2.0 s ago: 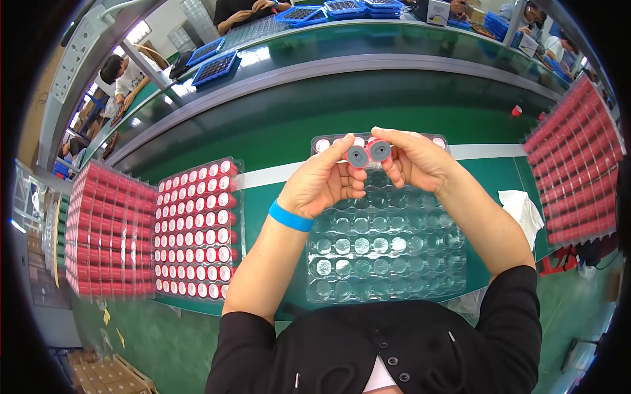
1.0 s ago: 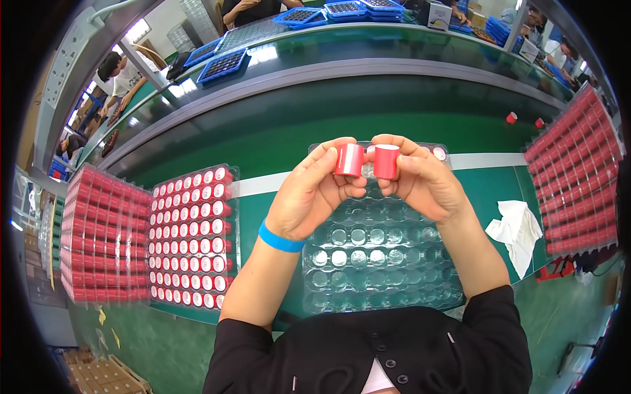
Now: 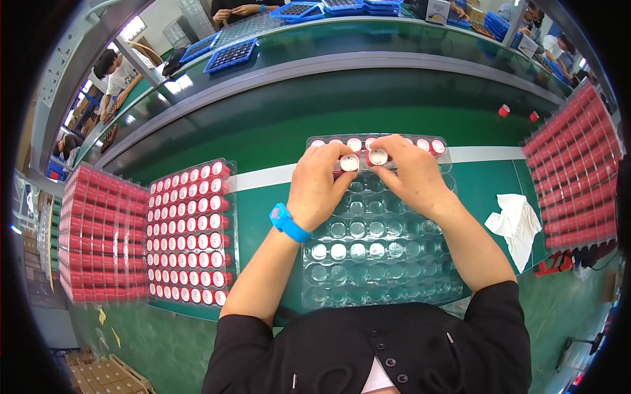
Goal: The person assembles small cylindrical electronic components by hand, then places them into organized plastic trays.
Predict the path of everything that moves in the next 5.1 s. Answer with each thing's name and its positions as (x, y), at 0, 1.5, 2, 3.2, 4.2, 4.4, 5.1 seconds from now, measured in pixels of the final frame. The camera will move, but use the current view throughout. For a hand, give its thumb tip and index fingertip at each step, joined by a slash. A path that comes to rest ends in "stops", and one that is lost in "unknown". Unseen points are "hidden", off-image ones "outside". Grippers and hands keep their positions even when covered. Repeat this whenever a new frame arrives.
red cylindrical component: (504, 111) (504, 111) (504, 111) (504, 111) (504, 111) (504, 111) (482, 109)
left hand: (353, 172)/(348, 153) (303, 160)/(301, 164) (308, 161)/(303, 165) (310, 163)/(305, 160) (300, 166)/(296, 158) (299, 166)/(294, 157) (282, 163)/(286, 162)
right hand: (378, 168)/(375, 146) (366, 191)/(363, 166) (367, 193)/(364, 165) (455, 143)/(454, 136) (446, 149)/(440, 145) (443, 149)/(439, 143) (470, 110)/(471, 107)

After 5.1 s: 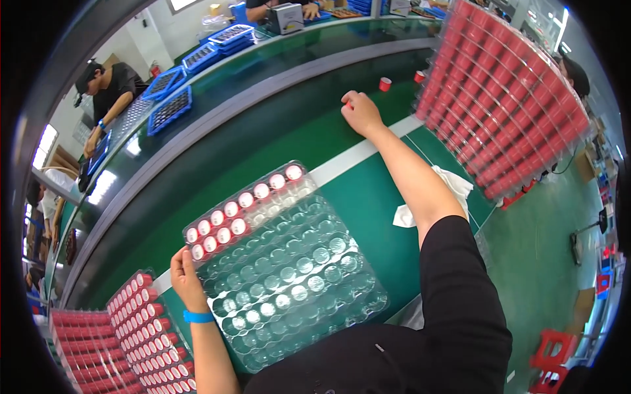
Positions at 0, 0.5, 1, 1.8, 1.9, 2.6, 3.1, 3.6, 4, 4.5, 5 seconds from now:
red cylindrical component: (348, 102) (378, 86) hidden hidden hidden (204, 356) (174, 343) (96, 363) (90, 346) (102, 307) (97, 315)
red cylindrical component: (385, 85) (379, 87) (373, 90) (362, 204) (374, 216) (177, 319) (172, 280) (118, 315) (94, 336) (93, 329) (85, 343)
left hand: (183, 254)/(187, 249) (180, 256)/(186, 252) (184, 254)/(188, 252) (191, 232)/(195, 231) (191, 230)/(196, 229) (225, 284)/(183, 240) (200, 279)/(171, 240) (179, 258)/(178, 216) (192, 257)/(165, 216) (148, 235)/(169, 203) (183, 251)/(166, 208)
right hand: (345, 106)/(345, 101) (381, 88)/(386, 73) (365, 91)/(372, 84) (361, 140)/(361, 142) (371, 153)/(371, 155) (185, 282)/(186, 245) (200, 229)/(204, 216) (214, 253)/(188, 207) (218, 240)/(190, 186) (213, 215)/(197, 169) (209, 215)/(195, 175)

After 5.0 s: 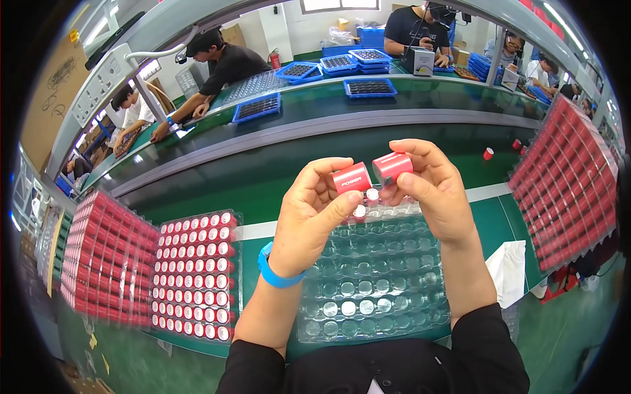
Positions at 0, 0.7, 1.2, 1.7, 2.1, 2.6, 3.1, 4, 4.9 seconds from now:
red cylindrical component: (392, 167) (383, 170) (383, 173) (384, 174) (387, 180) (386, 178) (377, 182) (374, 182) (416, 183)
red cylindrical component: (352, 180) (353, 180) (351, 180) (353, 181) (358, 186) (348, 188) (350, 182) (349, 184) (360, 195)
left hand: (360, 195)/(351, 160) (358, 197)/(349, 162) (356, 201)/(345, 161) (357, 203)/(344, 164) (351, 186)/(356, 169) (362, 204)/(355, 172) (357, 199)/(354, 166) (359, 194)/(352, 179) (362, 191)/(362, 187)
right hand: (403, 177)/(392, 148) (393, 179)/(384, 147) (395, 189)/(386, 147) (392, 188)/(385, 147) (391, 176)/(381, 159) (389, 194)/(381, 155) (375, 197)/(385, 162) (372, 187)/(378, 180) (422, 174)/(413, 175)

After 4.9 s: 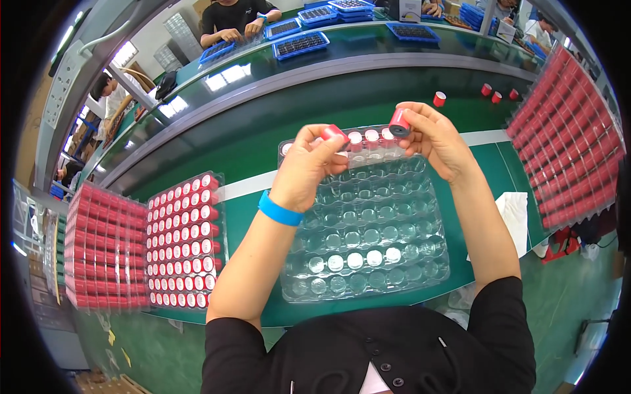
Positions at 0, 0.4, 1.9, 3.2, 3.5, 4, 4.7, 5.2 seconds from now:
red cylindrical component: (400, 122) (380, 148) (375, 150) (366, 146) stops
red cylindrical component: (334, 137) (354, 151) stops
red cylindrical component: (486, 90) (486, 90) (486, 90) (341, 198) (314, 175) (300, 177) stops
red cylindrical component: (496, 98) (496, 98) (496, 98) (337, 195) (298, 170) (293, 183) (295, 180) (299, 185)
left hand: (338, 134)/(341, 131) (358, 162)/(352, 143) (280, 198)/(275, 175) (343, 214)/(330, 181) (296, 176)/(301, 156) (291, 189)/(295, 175) (295, 189)/(292, 166) (311, 196)/(303, 173)
right hand: (406, 112)/(396, 114) (380, 156)/(380, 137) (366, 153)/(370, 140) (354, 205)/(336, 178) (348, 163)/(331, 154) (340, 180)/(326, 162) (338, 177)/(326, 154) (337, 181)/(328, 161)

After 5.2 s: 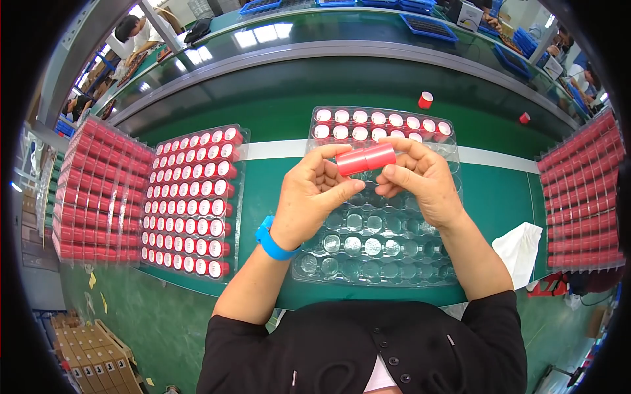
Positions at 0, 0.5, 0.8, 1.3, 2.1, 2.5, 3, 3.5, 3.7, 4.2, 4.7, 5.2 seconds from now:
red cylindrical component: (381, 156) (388, 173) (392, 170) (391, 170) (390, 169) (418, 161) (443, 143) (442, 147) (442, 147) (442, 148) (442, 148) hidden
red cylindrical component: (351, 163) (363, 170) (366, 169) (363, 165) (366, 169) (401, 167) (429, 135) (429, 144) (429, 144) (429, 144) (429, 144) hidden
red cylindrical component: (425, 100) (425, 100) (425, 100) (425, 100) (425, 100) (425, 100) (425, 100) (425, 100) (425, 100) (396, 86) (462, 66) (402, 98)
red cylindrical component: (525, 118) (525, 118) (525, 118) (525, 118) (525, 118) (525, 118) (525, 118) (525, 118) (525, 118) (497, 111) (467, 105) (434, 123)
left hand: (357, 178)/(351, 150) (362, 187)/(358, 156) (363, 186)/(356, 155) (361, 185)/(362, 165) (355, 142)/(371, 169) (393, 144)/(400, 158) (434, 146)/(426, 129) (385, 113)/(379, 99) (351, 98)/(344, 90) (365, 101)/(351, 78) (393, 88)/(394, 72) (369, 132)/(373, 101)
right hand: (389, 168)/(380, 144) (382, 186)/(393, 154) (383, 183)/(393, 151) (381, 183)/(394, 159) (390, 143)/(388, 160) (430, 139)/(415, 146) (442, 149)/(447, 133) (449, 151)/(436, 140) (442, 150)/(431, 146) (490, 111)/(489, 93) (462, 117)/(454, 98) (440, 136)/(418, 100)

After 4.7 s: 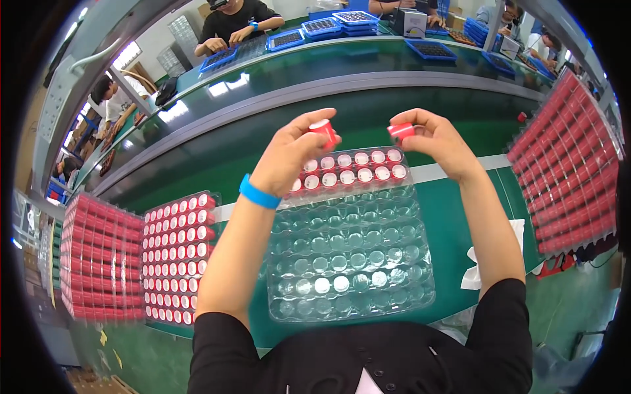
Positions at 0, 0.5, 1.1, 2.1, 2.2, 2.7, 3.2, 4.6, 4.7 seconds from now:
red cylindrical component: (322, 134) (212, 235) (229, 201) (238, 201) (238, 202) (264, 194) (272, 193) (279, 202) (280, 205)
red cylindrical component: (401, 131) (334, 181) (334, 160) (339, 163) (337, 165) (347, 162) (334, 172) (342, 209) (334, 207)
left hand: (328, 135)/(331, 115) (290, 198)/(295, 165) (301, 188)/(292, 148) (293, 171)/(302, 148) (294, 171)/(302, 147) (323, 190)/(317, 154) (326, 190)/(320, 153) (322, 203)/(325, 172) (321, 202)/(323, 172)
right hand: (405, 141)/(395, 124) (353, 186)/(336, 151) (352, 173)/(343, 129) (350, 163)/(339, 141) (349, 167)/(336, 145) (348, 177)/(344, 136) (337, 181)/(342, 155) (359, 211)/(330, 186) (356, 209)/(325, 188)

